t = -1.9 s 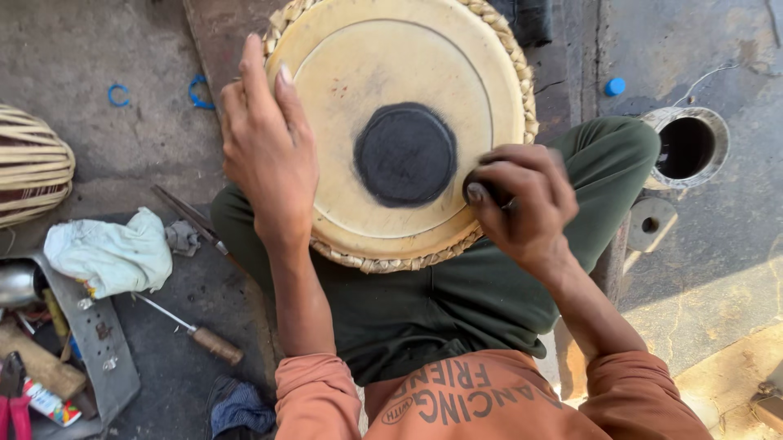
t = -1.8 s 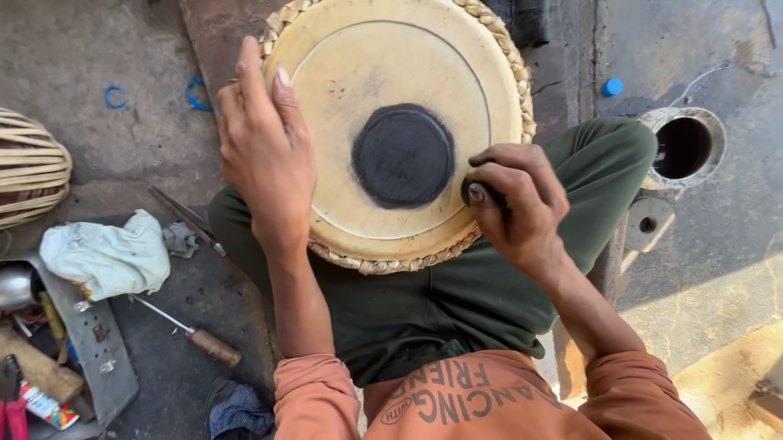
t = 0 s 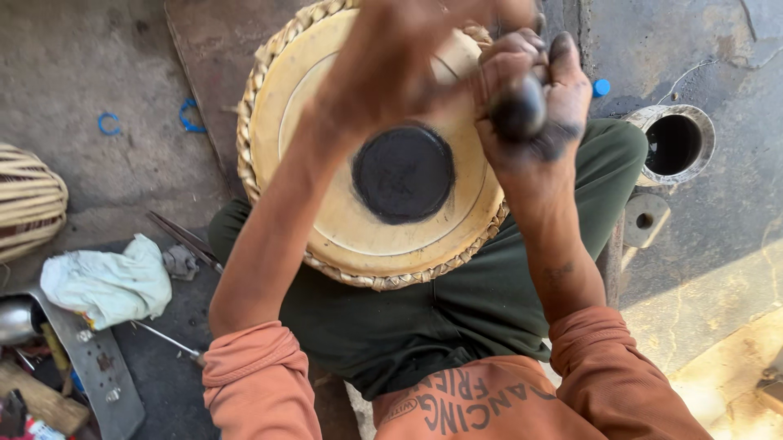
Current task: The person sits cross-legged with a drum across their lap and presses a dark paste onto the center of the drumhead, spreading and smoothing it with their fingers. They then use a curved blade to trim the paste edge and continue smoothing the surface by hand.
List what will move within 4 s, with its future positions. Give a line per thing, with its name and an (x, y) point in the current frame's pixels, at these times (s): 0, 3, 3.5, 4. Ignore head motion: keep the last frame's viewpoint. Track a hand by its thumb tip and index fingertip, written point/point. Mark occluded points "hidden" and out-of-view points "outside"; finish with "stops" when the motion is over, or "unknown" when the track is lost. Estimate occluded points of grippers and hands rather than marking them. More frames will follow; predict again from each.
right hand: (573, 29)/(543, 46) (366, 144)/(371, 133) (376, 236)/(373, 216) (399, 211)/(399, 190)

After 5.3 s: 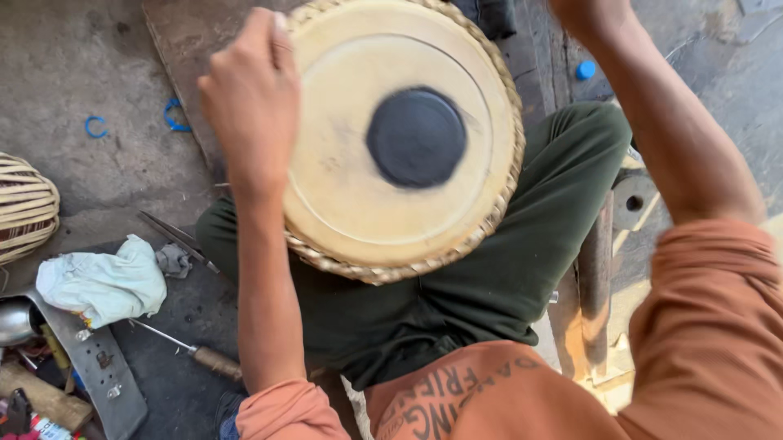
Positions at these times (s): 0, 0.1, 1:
tabla drum with braided rim: (389, 137) (372, 144) (362, 117)
left hand: (278, 19)/(276, 37) (254, 38)/(253, 59) (405, 139)/(369, 54)
right hand: (497, 4)/(509, 8) outside (460, 9)/(435, 24)

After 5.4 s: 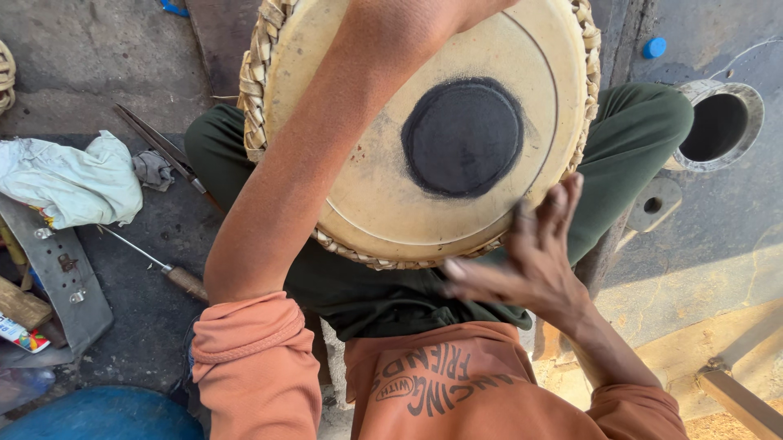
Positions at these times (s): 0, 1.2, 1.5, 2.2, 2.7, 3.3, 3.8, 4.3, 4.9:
tabla drum with braided rim: hidden (417, 94) (413, 74) (438, 78) (436, 81) (433, 73) (427, 70) (427, 78) (424, 71)
right hand: (460, 291)/(465, 250) (495, 222)/(536, 162) (563, 167)/(602, 107) outside outside outside outside outside outside

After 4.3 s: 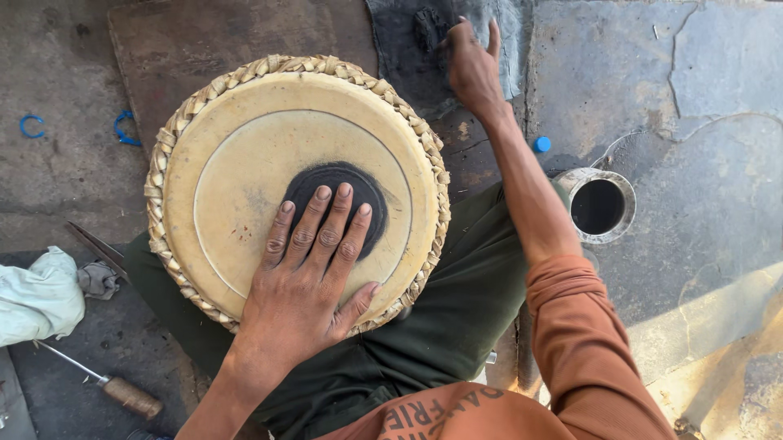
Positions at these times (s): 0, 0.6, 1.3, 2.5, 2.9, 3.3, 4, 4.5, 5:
tabla drum with braided rim: (297, 198) (297, 192) (297, 195) (297, 192) (294, 193) (290, 194) (278, 189) stops
dark denim cloth: (443, 51) (443, 51) (443, 51) (443, 49) (419, 44) (349, 79) stops
left hand: (373, 286)/(364, 208) (375, 281)/(364, 204) (372, 283)/(365, 208) (376, 282)/(370, 210) (368, 284)/(365, 211) (257, 159)/(206, 67) (252, 172)/(185, 87) (245, 172)/(183, 87) (241, 170)/(181, 85)
right hand: (449, 36)/(445, 25) (447, 14)/(435, 1) (447, 20)/(445, 11) (515, 22)/outside (409, 35)/outside (461, 141)/(495, 92) (319, 302)/(332, 265) (354, 245)/(363, 200) (367, 240)/(365, 233)

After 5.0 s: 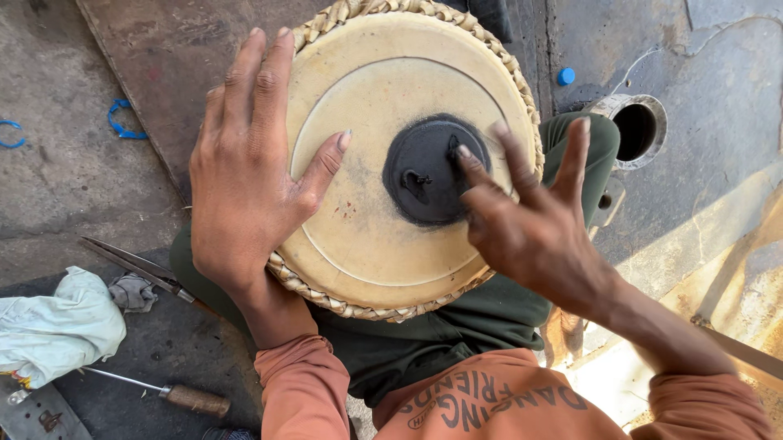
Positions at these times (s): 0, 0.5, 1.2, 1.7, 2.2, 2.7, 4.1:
right hand: (476, 198)/(480, 190) (490, 184)/(481, 183) (489, 193)/(483, 196) (493, 183)/(490, 178) (504, 182)/(496, 177) (467, 197)/(448, 190) (460, 211)/(423, 186)

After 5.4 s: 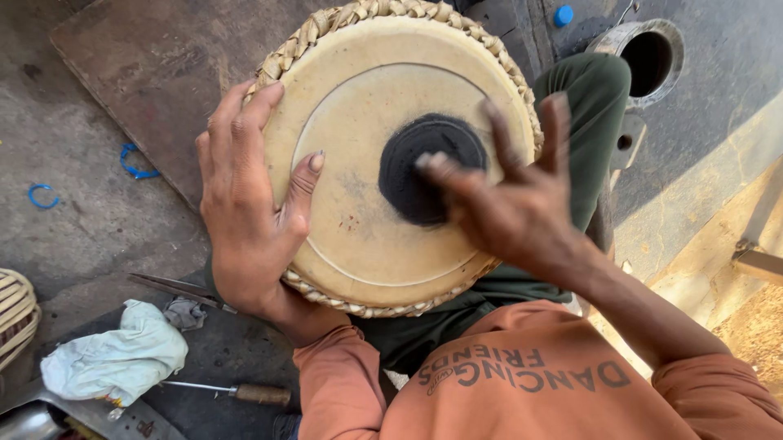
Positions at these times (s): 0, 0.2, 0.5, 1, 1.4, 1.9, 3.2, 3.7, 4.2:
left hand: (318, 156)/(273, 89) (317, 154)/(271, 91) (314, 156)/(242, 128) (322, 157)/(259, 138) (323, 158)/(269, 141) (322, 162)/(282, 154) (327, 160)/(296, 155) stops
right hand: (471, 196)/(444, 179) (470, 206)/(446, 186) (469, 205)/(444, 183) (467, 191)/(444, 171) (472, 174)/(446, 154) (461, 178)/(433, 152) (479, 175)/(458, 146) (462, 187)/(437, 162) (460, 202)/(431, 185)

